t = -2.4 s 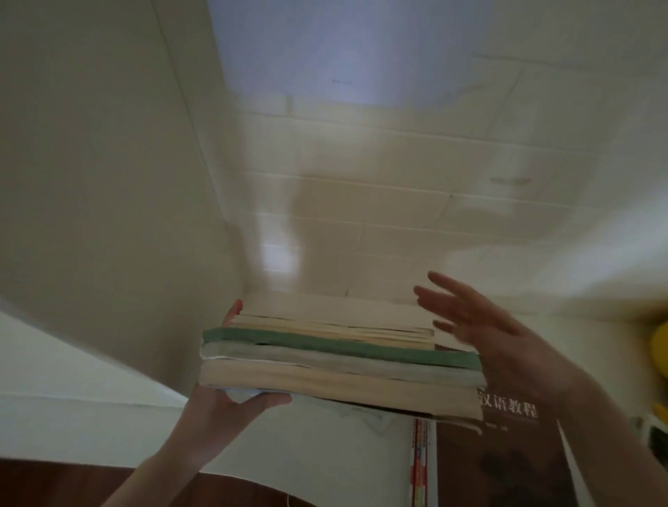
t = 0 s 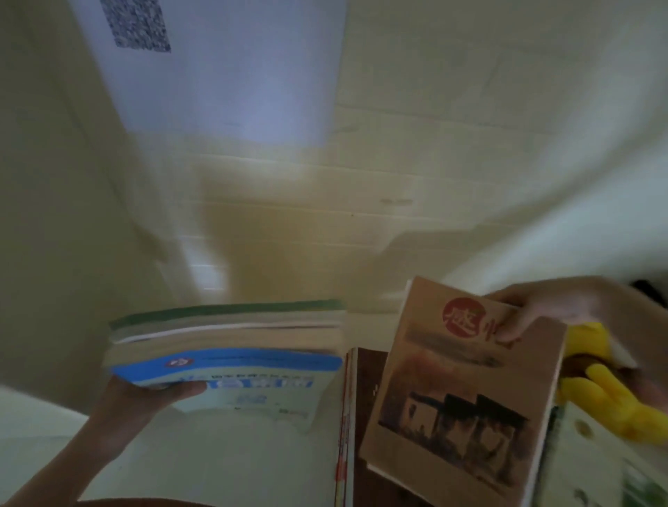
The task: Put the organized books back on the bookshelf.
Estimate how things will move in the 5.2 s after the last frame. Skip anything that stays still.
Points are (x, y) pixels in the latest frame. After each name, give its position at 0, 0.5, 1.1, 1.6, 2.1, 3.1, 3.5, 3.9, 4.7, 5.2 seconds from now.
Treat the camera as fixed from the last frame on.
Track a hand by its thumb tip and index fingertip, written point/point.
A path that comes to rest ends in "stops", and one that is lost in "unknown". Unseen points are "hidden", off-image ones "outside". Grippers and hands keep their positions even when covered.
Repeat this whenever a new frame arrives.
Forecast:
stack of books with blue and pale green cover: hidden hidden (236, 352) (245, 358) (255, 341) (128, 316) hidden hidden hidden hidden
tan books with village houses on the cover: (464, 395) (432, 424) (426, 401) (426, 401) (426, 401) (426, 401) (426, 401) hidden hidden hidden
right hand: (500, 347)/(471, 326) (448, 373)/(438, 327) (290, 375)/(300, 338) (294, 382)/(303, 347) (299, 361)/(311, 333) (347, 330)/(371, 253) unknown

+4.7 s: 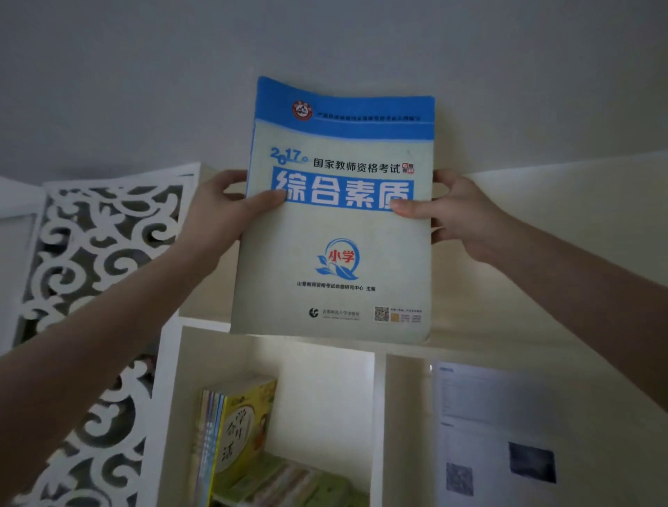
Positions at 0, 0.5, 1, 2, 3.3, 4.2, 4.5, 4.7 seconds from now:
stack of books with blue and pale green cover: (339, 214) (321, 235) (306, 245) (261, 257) (234, 251) (230, 251) stops
left hand: (283, 188)/(261, 172) (272, 213)/(255, 195) (264, 229)/(245, 211) (229, 237)/(211, 224) (219, 238)/(191, 218) (216, 232)/(201, 203) stops
right hand: (390, 205)/(407, 179) (355, 228)/(375, 202) (335, 244)/(351, 217) (283, 255)/(283, 239) (242, 316)/(249, 296) (232, 307)/(243, 283) (216, 307)/(241, 274) (211, 307)/(241, 272)

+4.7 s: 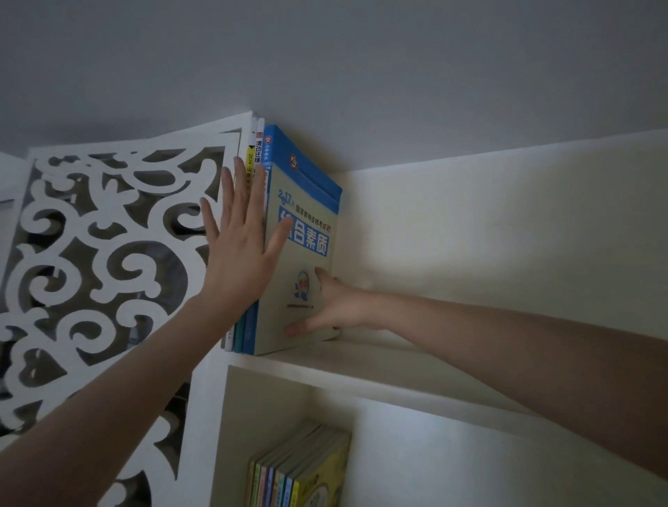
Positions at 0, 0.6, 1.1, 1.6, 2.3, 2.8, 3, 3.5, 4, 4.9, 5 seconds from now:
left hand: (287, 213)/(255, 160) (352, 286)/(360, 231) (558, 344)/(531, 267) unknown
right hand: (273, 335)/(303, 276) (350, 319)/(377, 232) (589, 386)/(568, 274) unknown

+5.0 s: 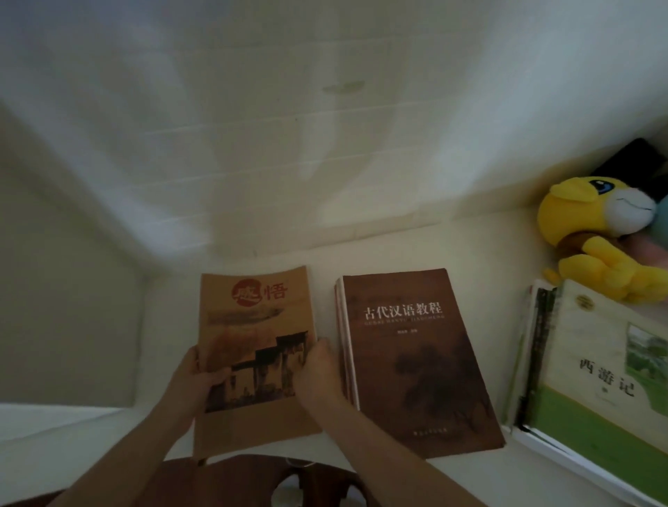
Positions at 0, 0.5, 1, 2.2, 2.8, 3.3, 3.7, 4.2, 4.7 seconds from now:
stack of books with dark brown cover: (414, 361) (414, 361) (414, 361) (416, 366) (439, 354) (479, 334) (464, 324) (450, 315) (448, 316)
left hand: (229, 375)/(221, 353) (256, 355)/(223, 312) (441, 340)/(447, 303) (400, 337)/(369, 334) (429, 347)/(381, 298) (434, 361)/(399, 324) unknown
right hand: (299, 358)/(304, 347) (401, 342)/(422, 302) (519, 351)/(551, 325) (424, 337)/(439, 336) (458, 349)/(452, 320) (497, 387)/(474, 342) unknown

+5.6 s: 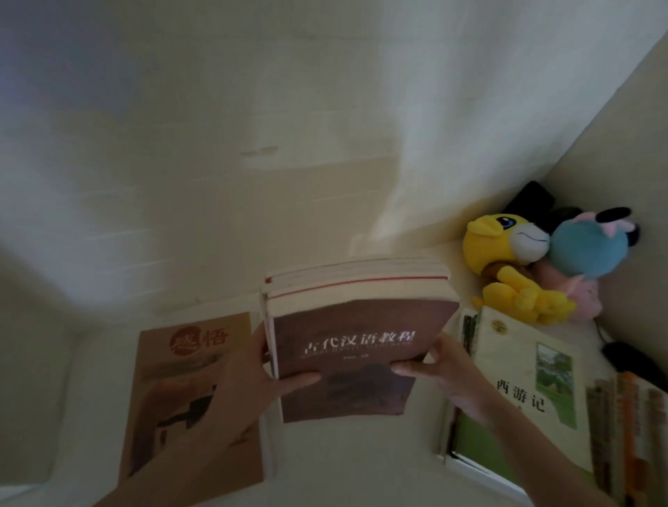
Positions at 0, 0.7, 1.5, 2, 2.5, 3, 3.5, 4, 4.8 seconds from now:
stack of books with dark brown cover: (355, 343) (372, 268) hidden hidden hidden hidden hidden hidden hidden
right hand: (391, 372)/(393, 333) (536, 410)/(478, 230) unknown

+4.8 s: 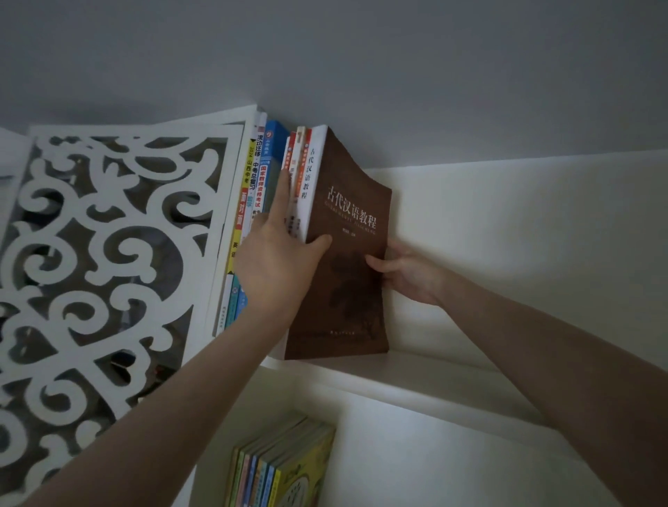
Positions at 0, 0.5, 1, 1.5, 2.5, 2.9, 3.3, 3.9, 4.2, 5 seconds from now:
stack of books with dark brown cover: (334, 249) (326, 250) (320, 244) (319, 245) (320, 245) (314, 243) (314, 243) hidden hidden hidden
left hand: (328, 228)/(275, 166) (321, 230)/(278, 179) (330, 229)/(286, 181) (333, 303)/(302, 231) (350, 299)/(295, 223) (403, 334)/(402, 273) (605, 366)/(585, 305) unknown
right hand: (364, 263)/(356, 239) (344, 280)/(373, 245) (333, 343)/(351, 284) (321, 318)/(347, 241) (330, 314)/(356, 233) (406, 349)/(408, 260) (614, 413)/(594, 295) unknown

